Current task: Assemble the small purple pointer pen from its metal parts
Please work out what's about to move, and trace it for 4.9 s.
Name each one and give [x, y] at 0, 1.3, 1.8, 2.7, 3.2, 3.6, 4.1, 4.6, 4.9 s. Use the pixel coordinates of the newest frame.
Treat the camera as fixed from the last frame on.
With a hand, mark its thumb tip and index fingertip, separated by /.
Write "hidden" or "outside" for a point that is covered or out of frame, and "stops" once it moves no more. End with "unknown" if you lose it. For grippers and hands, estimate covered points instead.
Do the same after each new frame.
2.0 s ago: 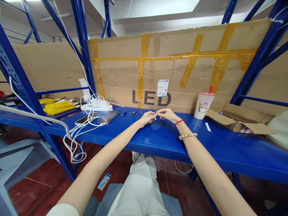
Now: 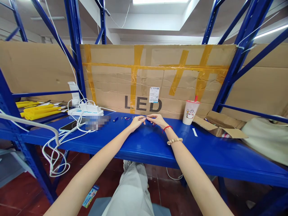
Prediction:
left hand: [147, 118]/[147, 119] [147, 122]/[147, 121] [147, 118]/[147, 118] [148, 119]/[147, 121] [146, 118]/[148, 117] [143, 114]/[144, 113] [146, 116]/[148, 119] [146, 120]/[147, 123] [146, 123]/[147, 125]

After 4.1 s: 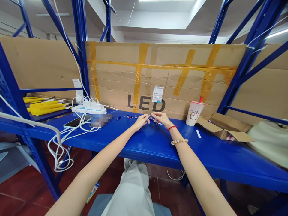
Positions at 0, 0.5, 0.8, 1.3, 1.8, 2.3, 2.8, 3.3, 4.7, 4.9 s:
small purple pointer pen barrel: [149, 116] [149, 120] [149, 121] [150, 121] [150, 122] [149, 118] [148, 117] [149, 122] [145, 121] [144, 121]
left hand: [150, 115]/[151, 118] [149, 119]/[151, 123] [149, 122]/[150, 125] [149, 123]/[150, 125] [150, 123]/[149, 124] [151, 119]/[150, 119] [149, 118]/[150, 118] [151, 121]/[151, 124] [148, 122]/[148, 121] [147, 124]/[147, 123]
right hand: [151, 114]/[150, 115] [150, 119]/[150, 120] [150, 122]/[150, 122] [150, 123]/[150, 123] [150, 123]/[150, 122] [149, 118]/[151, 122] [150, 117]/[150, 117] [150, 121]/[150, 122] [150, 121]/[152, 122] [150, 125]/[152, 125]

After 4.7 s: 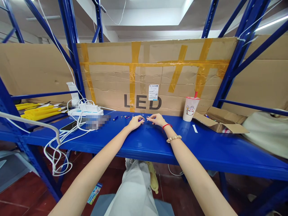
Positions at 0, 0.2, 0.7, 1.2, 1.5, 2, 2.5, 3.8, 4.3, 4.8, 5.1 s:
right hand: [146, 119]/[148, 121] [147, 124]/[149, 124] [146, 125]/[148, 124] [144, 124]/[146, 123] [144, 123]/[145, 122] [143, 123]/[144, 122] [143, 119]/[144, 119] [142, 116]/[143, 115] [142, 117]/[143, 116] [145, 121]/[145, 119] [145, 120]/[145, 119]

